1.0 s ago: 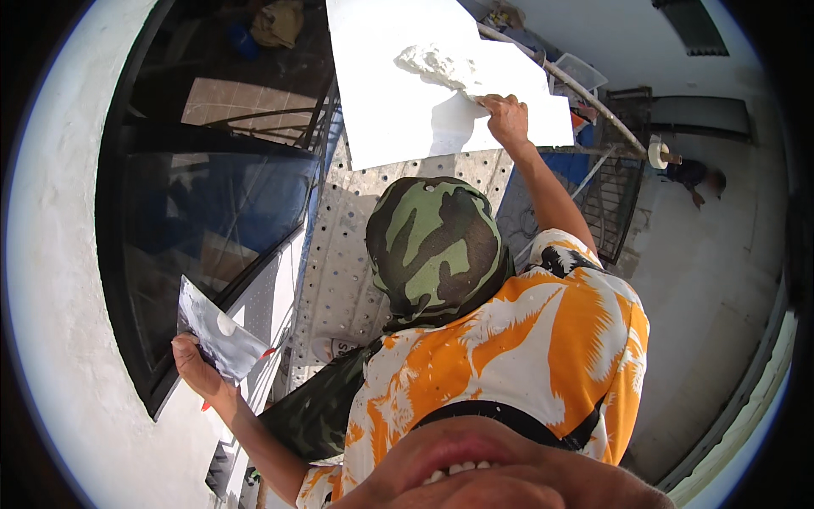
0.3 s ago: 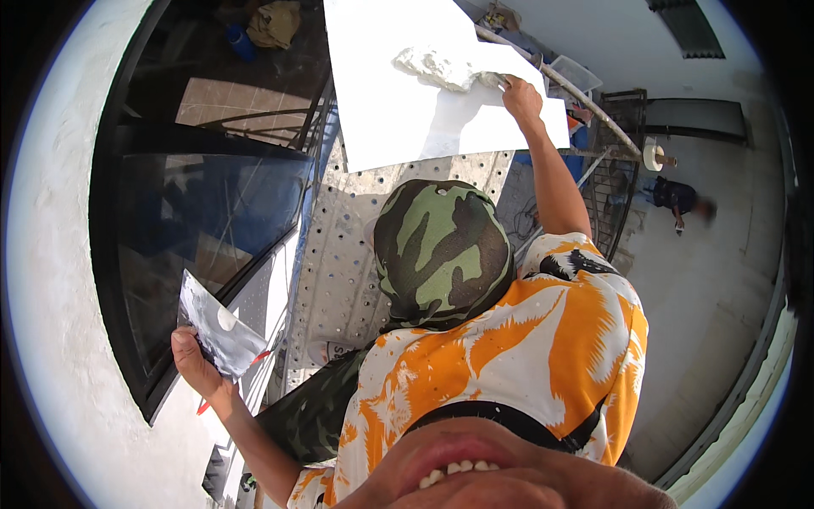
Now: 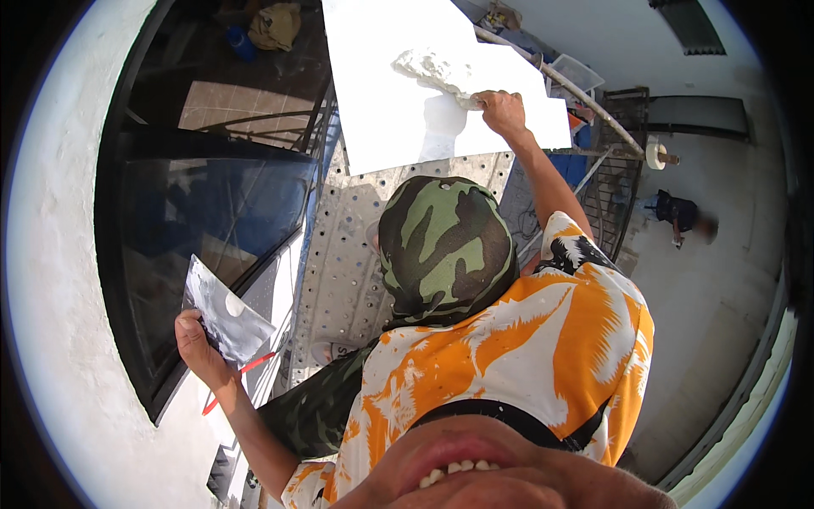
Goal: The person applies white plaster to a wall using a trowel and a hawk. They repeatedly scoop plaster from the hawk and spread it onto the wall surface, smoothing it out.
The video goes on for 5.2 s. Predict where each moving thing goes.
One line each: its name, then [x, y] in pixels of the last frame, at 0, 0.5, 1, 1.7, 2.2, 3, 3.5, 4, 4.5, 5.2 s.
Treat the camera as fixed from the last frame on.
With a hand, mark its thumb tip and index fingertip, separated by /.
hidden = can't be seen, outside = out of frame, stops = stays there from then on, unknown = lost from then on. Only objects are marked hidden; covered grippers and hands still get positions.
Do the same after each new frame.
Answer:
wide metal plastering blade (hawk): [226, 316] [345, 131] [318, 131] [289, 195] [344, 152] [400, 108] [325, 108] [182, 188] [127, 294] [134, 337]
small metal trowel blade: [469, 99] [479, 94] [484, 83] [471, 60] [494, 93] [465, 91] [404, 81] [345, 65] [109, 296] [149, 331]
left hand: [181, 316]/[196, 311] [308, 118]/[314, 112] [279, 118]/[291, 103] [253, 184]/[269, 163] [311, 136]/[330, 119] [363, 88]/[383, 83] [294, 104]/[315, 88] [148, 205]/[159, 179] [107, 309]/[101, 281] [117, 353]/[110, 331]
right hand: [482, 103]/[474, 99] [475, 109]/[473, 92] [513, 95]/[491, 77] [496, 65]/[484, 69] [523, 110]/[499, 97] [469, 108]/[457, 99] [405, 94]/[385, 87] [359, 78]/[350, 53] [122, 245]/[107, 321] [148, 301]/[146, 348]

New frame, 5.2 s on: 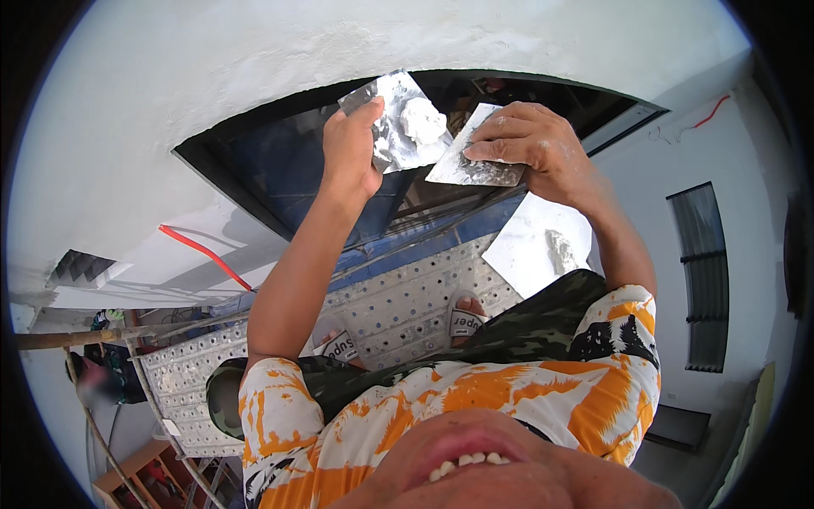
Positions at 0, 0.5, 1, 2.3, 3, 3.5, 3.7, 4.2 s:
wide metal plastering blade (hawk): [399, 122] [350, 98] outside outside outside outside stops
small metal trowel blade: [476, 153] [505, 102] hidden hidden hidden [530, 19] [508, 50] hidden
left hand: [380, 99]/[387, 91] [325, 84]/[335, 78] outside outside outside outside stops
right hand: [508, 155]/[467, 149] [521, 105]/[510, 87] unknown

